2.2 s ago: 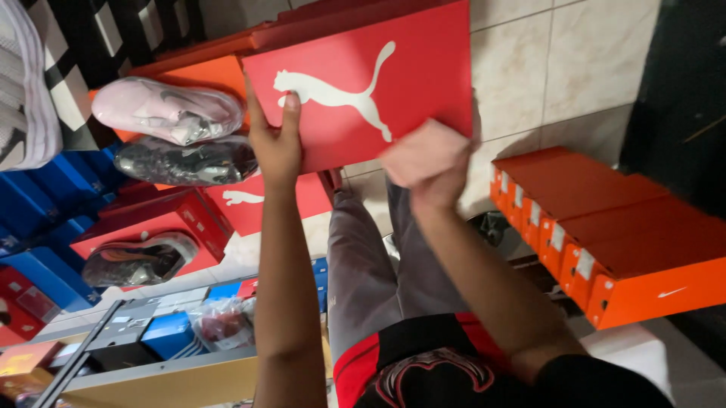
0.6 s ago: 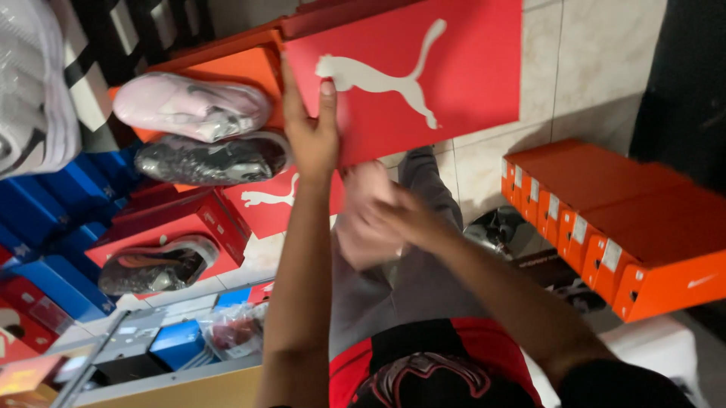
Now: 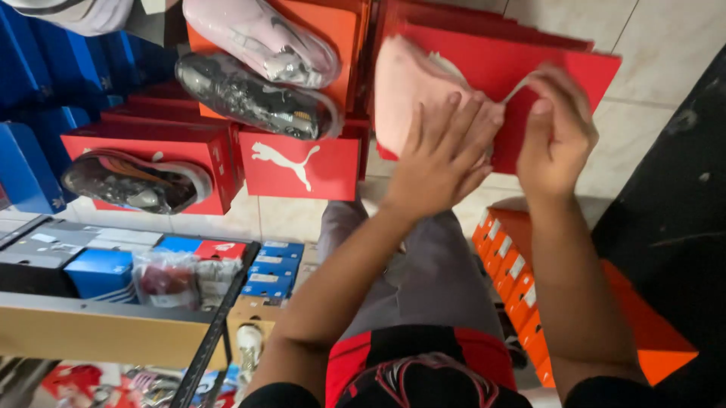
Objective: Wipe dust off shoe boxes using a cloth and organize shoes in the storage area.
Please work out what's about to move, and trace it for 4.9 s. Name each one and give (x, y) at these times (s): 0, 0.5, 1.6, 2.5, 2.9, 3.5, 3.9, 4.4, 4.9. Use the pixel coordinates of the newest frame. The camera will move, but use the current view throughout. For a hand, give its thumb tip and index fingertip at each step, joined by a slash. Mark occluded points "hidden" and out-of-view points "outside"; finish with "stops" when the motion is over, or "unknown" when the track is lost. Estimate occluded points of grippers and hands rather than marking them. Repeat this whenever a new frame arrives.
pink cloth: (425, 100) (432, 39) (436, 122) outside outside outside outside outside outside
red Puma shoe box with white logo: (493, 102) (493, 108) (533, 84) (489, 56) (492, 55) (487, 48) (499, 58) (508, 56) (517, 45)
left hand: (489, 158)/(491, 117) (440, 22)/(416, 3) (395, 110)/(426, 60) (633, 16)/outside outside (598, 19)/outside outside (625, 34)/(654, 4) (648, 14)/outside
right hand: (535, 104)/(530, 78) (501, 106)/(540, 49) (723, 34)/(632, 13) (674, 12)/outside (678, 3)/outside outside (666, 23)/outside (684, 17)/outside (701, 3)/outside

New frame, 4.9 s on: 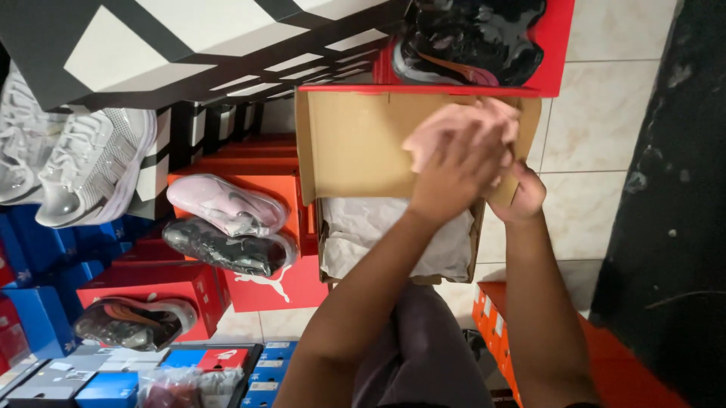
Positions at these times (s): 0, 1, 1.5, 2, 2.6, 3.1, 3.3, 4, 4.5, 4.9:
pink cloth: (462, 136) (408, 141) (362, 137) (351, 162) (315, 291) (376, 326) (471, 355) (486, 291) (474, 298) (475, 300)
red Puma shoe box with white logo: (406, 195) (408, 195) (408, 194) (416, 193) (406, 240) (457, 254) (551, 285) (522, 277) (497, 286) (506, 285)
left hand: (490, 168)/(499, 146) (405, 154)/(421, 127) (394, 149)/(388, 120) (388, 184)/(388, 161) (312, 264)/(301, 245) (385, 316)/(373, 289) (468, 319)/(463, 324) (495, 278)/(490, 275) (488, 289)/(477, 293) (486, 290)/(479, 290)
right hand: (523, 160)/(499, 140) (516, 168)/(505, 129) (516, 174)/(508, 130) (517, 192)/(513, 141) (469, 235)/(467, 219) (532, 254)/(520, 234) (615, 294)/(611, 265) unknown

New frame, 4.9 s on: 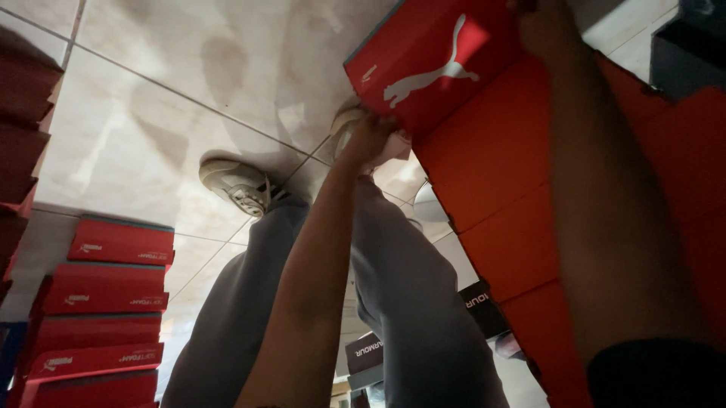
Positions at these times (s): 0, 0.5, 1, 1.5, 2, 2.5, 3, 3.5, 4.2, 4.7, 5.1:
pink cloth: (391, 147) (369, 148) (226, 290) outside outside outside outside hidden hidden hidden hidden
red Puma shoe box with white logo: (437, 62) (421, 68) (410, 50) stops
left hand: (397, 117)/(394, 117) (372, 111)/(367, 106) (177, 257)/(219, 231) outside outside outside outside outside outside outside outside
right hand: (533, 25)/(530, 0) (466, 34)/(464, 26) (246, 321)/(225, 305) outside outside outside outside unknown

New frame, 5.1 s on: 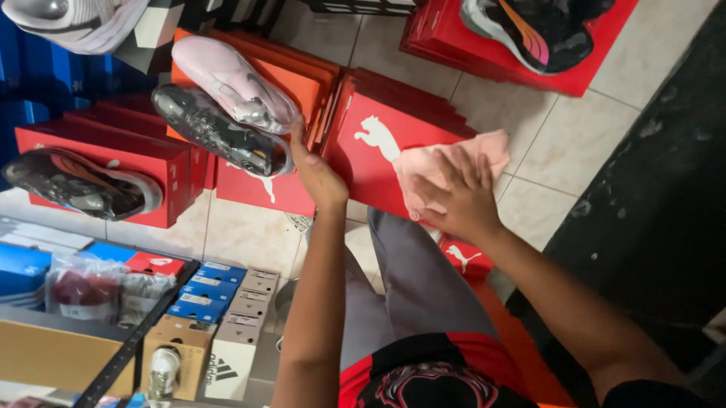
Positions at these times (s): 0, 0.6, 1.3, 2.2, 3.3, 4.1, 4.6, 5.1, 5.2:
pink cloth: (451, 170) (472, 157) (431, 121) (357, 89) (466, 150) (459, 208) (460, 203) (475, 182) (461, 201)
red Puma shoe box with white logo: (403, 156) (422, 155) (409, 150) (413, 152) (398, 158) (405, 157) stops
left hand: (302, 158)/(294, 117) (348, 129)/(332, 121) (357, 128)/(332, 131) (356, 122)/(330, 126) (320, 146)/(322, 109) (353, 120)/(330, 108) (361, 120)/(329, 111) (357, 121)/(330, 117) (354, 123)/(329, 114)
right hand: (409, 205)/(401, 177) (430, 192)/(434, 156) (424, 142)/(420, 122) (373, 126)/(370, 104) (412, 154)/(430, 127) (413, 202)/(442, 182) (445, 199)/(453, 192) (464, 177)/(486, 168) (441, 198)/(478, 187)

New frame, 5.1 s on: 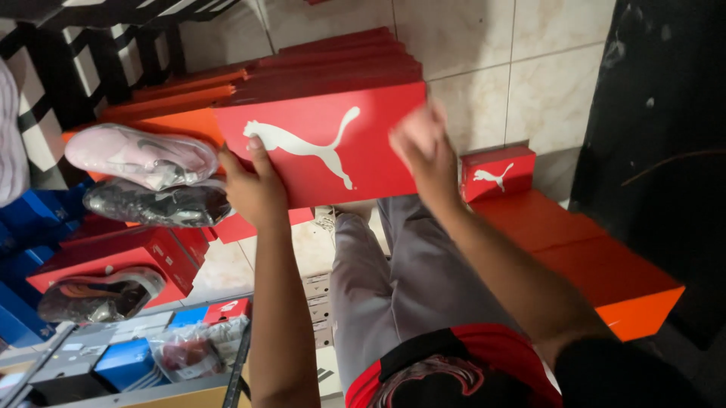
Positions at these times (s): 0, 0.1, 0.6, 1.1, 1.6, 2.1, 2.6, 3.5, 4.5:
pink cloth: (419, 130) (411, 160) (301, 105) (261, 150) (266, 166) (231, 203) (321, 216) (362, 196) (268, 243)
red Puma shoe box with white logo: (323, 147) (326, 145) (328, 131) (327, 150) (320, 148) (323, 142) (305, 158) (315, 165) (312, 192)
left hand: (254, 140)/(235, 147) (257, 141)/(234, 143) (229, 166)/(206, 144) (289, 168)/(248, 147) (271, 192)/(258, 173) (253, 219)/(236, 214) (326, 217)/(307, 204) (377, 209)/(359, 196) (282, 261)/(255, 230)
right hand: (397, 136)/(428, 105) (386, 169)/(423, 134) (267, 159)/(237, 108) (320, 126)/(328, 57) (313, 144)/(321, 84) (320, 142)/(332, 88) (312, 166)/(291, 105) (312, 159)/(311, 116) (314, 164)/(296, 127)

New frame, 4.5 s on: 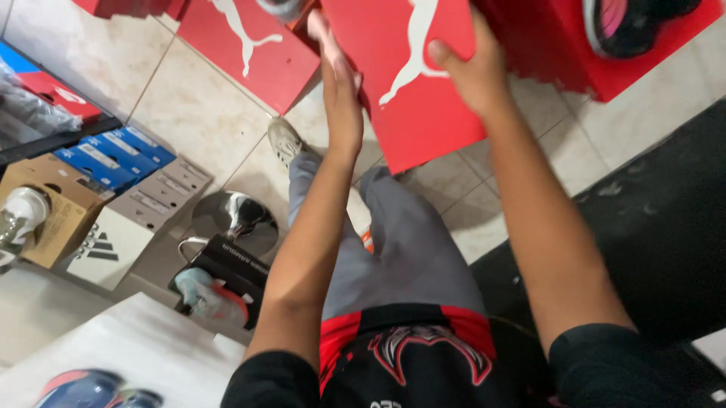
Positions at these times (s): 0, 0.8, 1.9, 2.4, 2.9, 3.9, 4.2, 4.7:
pink cloth: (331, 48) (551, 2) (565, 67) (552, 67) (548, 94) (586, 74) outside outside
red Puma shoe box with white logo: (408, 62) (461, 47) (470, 42) (482, 40) (496, 45) (507, 42) (496, 58) (479, 59)
left hand: (339, 71)/(320, 28) (540, 94)/(549, 60) (549, 110)/(577, 93) (517, 84)/(548, 62) (530, 109)/(549, 122) (560, 102)/(589, 76) (534, 15)/outside (509, 54)/(528, 24)
right hand: (433, 46)/(451, 9) (581, 109)/(554, 63) (601, 154)/(582, 111) (611, 143)/(595, 97) (620, 144)/(604, 96) (631, 125)/(607, 83) (626, 130)/(601, 95) (615, 133)/(593, 97)

